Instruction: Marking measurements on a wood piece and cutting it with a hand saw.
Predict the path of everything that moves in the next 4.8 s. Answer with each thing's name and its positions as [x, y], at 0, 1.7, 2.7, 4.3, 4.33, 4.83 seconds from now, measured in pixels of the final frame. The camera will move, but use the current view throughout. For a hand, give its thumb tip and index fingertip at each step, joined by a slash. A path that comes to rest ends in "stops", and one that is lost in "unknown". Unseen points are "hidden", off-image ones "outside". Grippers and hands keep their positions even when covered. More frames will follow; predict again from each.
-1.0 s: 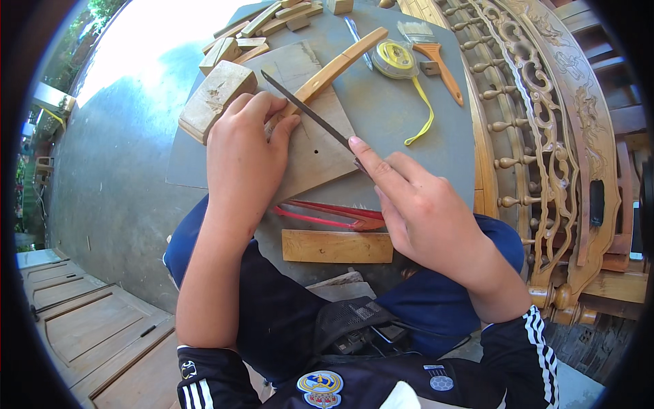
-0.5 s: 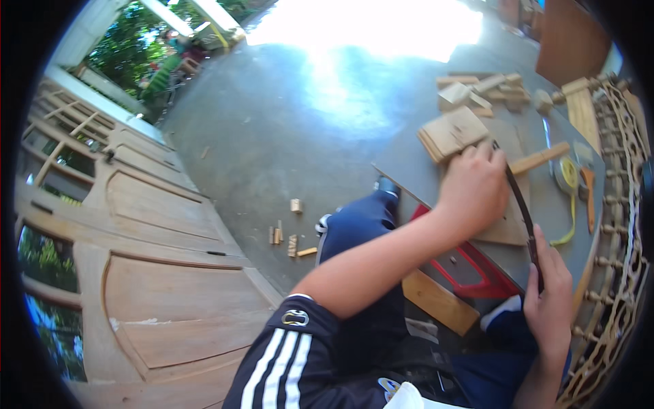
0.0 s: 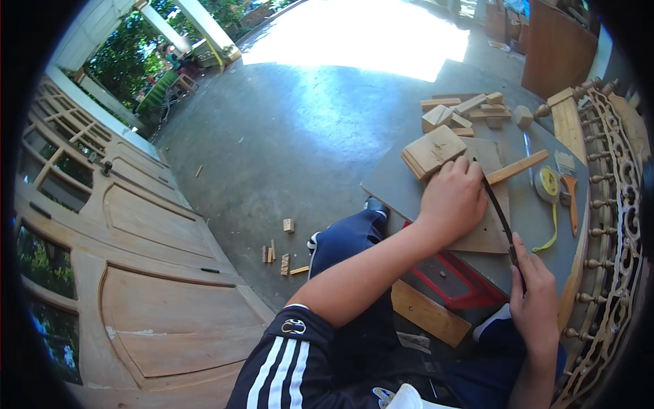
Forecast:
knife with brown handle: [506, 227] [500, 217] [499, 215] [499, 210] stops
right hand: [519, 270]/[519, 230] [506, 256]/[510, 218] [511, 244]/[507, 259] [507, 244]/[500, 250] [507, 243]/[500, 250] [504, 229]/[505, 243]

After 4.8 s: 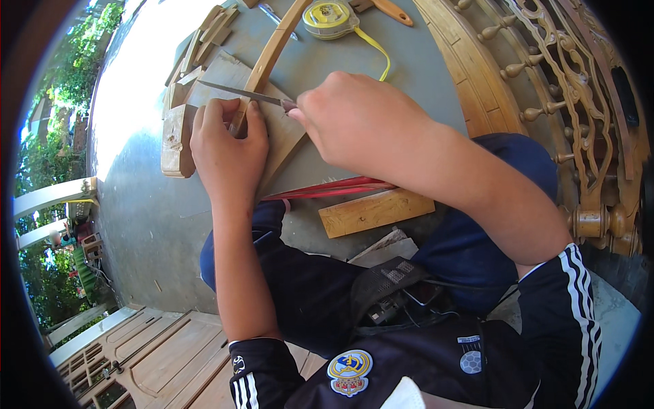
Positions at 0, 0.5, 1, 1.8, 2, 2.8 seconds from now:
knife with brown handle: [274, 100] [303, 96] [270, 95] [275, 94] [312, 109] [323, 114]
long narrow wood strip: [268, 57] [255, 69] [257, 69] [273, 63] [270, 65] [256, 65]
left hand: [249, 107]/[235, 112] [249, 104]/[235, 108] [247, 104]/[235, 109] [258, 99]/[244, 103] [262, 101]/[246, 106] [244, 114]/[232, 114]
right hand: [295, 117]/[324, 121] [339, 112]/[358, 118] [294, 105]/[320, 110] [325, 114]/[328, 114] [354, 130]/[371, 127] [392, 151]/[375, 123]

